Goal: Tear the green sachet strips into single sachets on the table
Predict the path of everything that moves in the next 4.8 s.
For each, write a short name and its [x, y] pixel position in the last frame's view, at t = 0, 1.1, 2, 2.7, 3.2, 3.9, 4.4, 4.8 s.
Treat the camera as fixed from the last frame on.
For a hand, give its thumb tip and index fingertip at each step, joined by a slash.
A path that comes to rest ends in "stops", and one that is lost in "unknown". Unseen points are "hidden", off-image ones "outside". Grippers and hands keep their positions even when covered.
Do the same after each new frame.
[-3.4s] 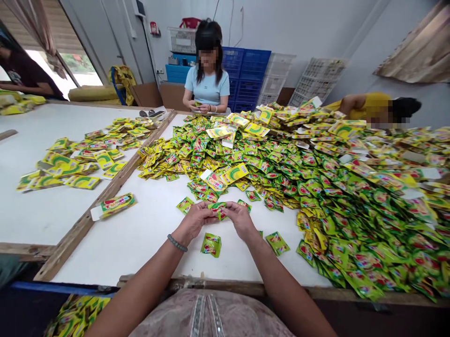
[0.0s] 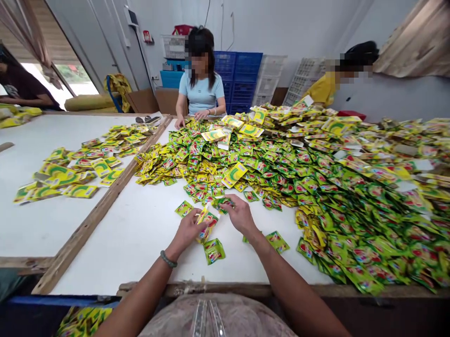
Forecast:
yellow carton box: [207, 223] [195, 235] [194, 239] [196, 235] [193, 226] [204, 206] [204, 203] [202, 224]
green sachet bunch: [222, 204] [208, 213] [209, 222] hidden hidden hidden hidden hidden
left hand: [212, 221]/[207, 216] [203, 222]/[206, 217] [203, 227]/[206, 221] [205, 226]/[204, 217] [201, 217]/[199, 216] [191, 194]/[188, 198] [206, 212]/[201, 192] [187, 223]/[183, 212]
right hand: [223, 204]/[220, 199] [208, 215]/[208, 211] [211, 231]/[217, 223] [203, 220]/[204, 220] [197, 213]/[197, 212] [217, 185]/[215, 175] [235, 179]/[228, 173] [234, 186]/[233, 188]

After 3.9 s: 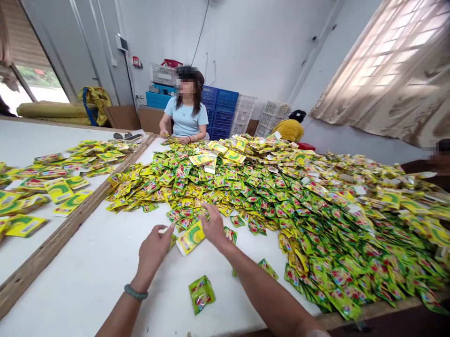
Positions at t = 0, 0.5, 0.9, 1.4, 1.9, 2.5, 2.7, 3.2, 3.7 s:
yellow carton box: [191, 237] [191, 232] [188, 259] [191, 263] [189, 263] [180, 253] [179, 254] [182, 255] [181, 260]
yellow sachet: hidden hidden [216, 214] [220, 238] [209, 246] hidden hidden hidden hidden
green sachet: hidden hidden hidden hidden hidden hidden hidden [210, 224] [199, 239]
left hand: [178, 223]/[173, 227] [193, 243]/[188, 220] [172, 260]/[166, 246] [193, 276]/[185, 259] [190, 258]/[189, 255] [183, 249]/[178, 247] [182, 248]/[178, 244] [183, 250]/[181, 242] [182, 251]/[183, 242]
right hand: [205, 211]/[204, 200] [222, 203]/[215, 196] [222, 211]/[221, 213] [221, 234]/[222, 228] [208, 242]/[214, 241] [196, 221]/[195, 209] [200, 222]/[201, 222] [210, 220]/[210, 225] [199, 231]/[206, 240]

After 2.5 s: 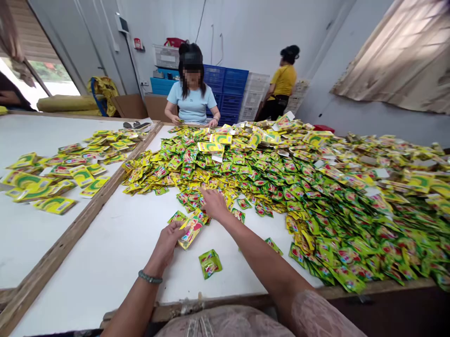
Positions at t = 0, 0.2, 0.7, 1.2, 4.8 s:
yellow carton box: [190, 230] [188, 231] [192, 232] [191, 235] [47, 237]
green sachet: hidden hidden [217, 206] [207, 219] hidden
left hand: [192, 228]/[188, 226] [191, 226]/[188, 223] [193, 228]/[191, 222] [192, 228]/[192, 222] [209, 218]/[207, 218]
right hand: [204, 204]/[203, 193] [208, 205]/[209, 205] [217, 203]/[217, 207] [207, 212]/[214, 220] [222, 208]/[224, 209]

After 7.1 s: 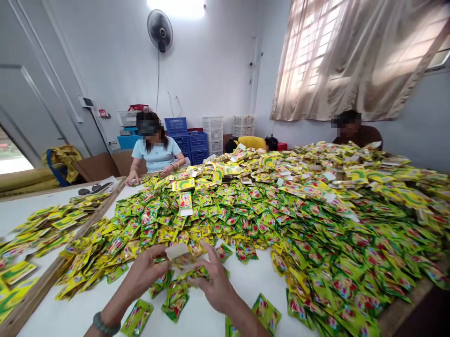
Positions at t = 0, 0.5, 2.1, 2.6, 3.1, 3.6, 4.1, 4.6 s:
yellow carton box: [179, 257] [161, 311] [164, 334] outside outside stops
yellow carton box: [186, 203] [186, 203] [186, 203] [186, 203] [183, 205] [144, 321] [145, 321] [148, 321]
yellow and green sachet bunch: [196, 272] [188, 280] [166, 300] hidden hidden hidden hidden hidden
green sachet: hidden hidden hidden hidden [167, 307] [167, 307] [170, 304] [164, 283]
left hand: [171, 258]/[173, 259] [161, 309]/[163, 294] [153, 323]/[162, 302] [140, 317]/[150, 313] [64, 302]/[47, 303] [138, 310]/[144, 298] [144, 311]/[146, 309] [143, 311]/[152, 300]
right hand: [191, 281]/[192, 272] [180, 284]/[184, 273] [163, 301]/[171, 301] [149, 300]/[148, 316] [188, 211]/[188, 201] [158, 279]/[148, 284] [174, 298]/[171, 289] [174, 280]/[177, 269]

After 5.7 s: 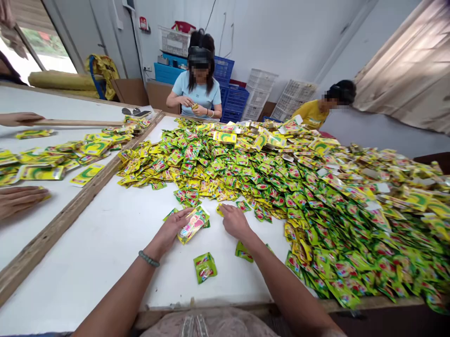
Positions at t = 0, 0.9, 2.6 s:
yellow carton box: [193, 225] [188, 234] [195, 231]
yellow sachet: [221, 210] [207, 223] hidden
left hand: [194, 218]/[195, 209] [193, 223]/[197, 217] [202, 226]/[203, 216]
right hand: [225, 219]/[218, 209] [207, 225]/[213, 225] [197, 223]/[200, 199]

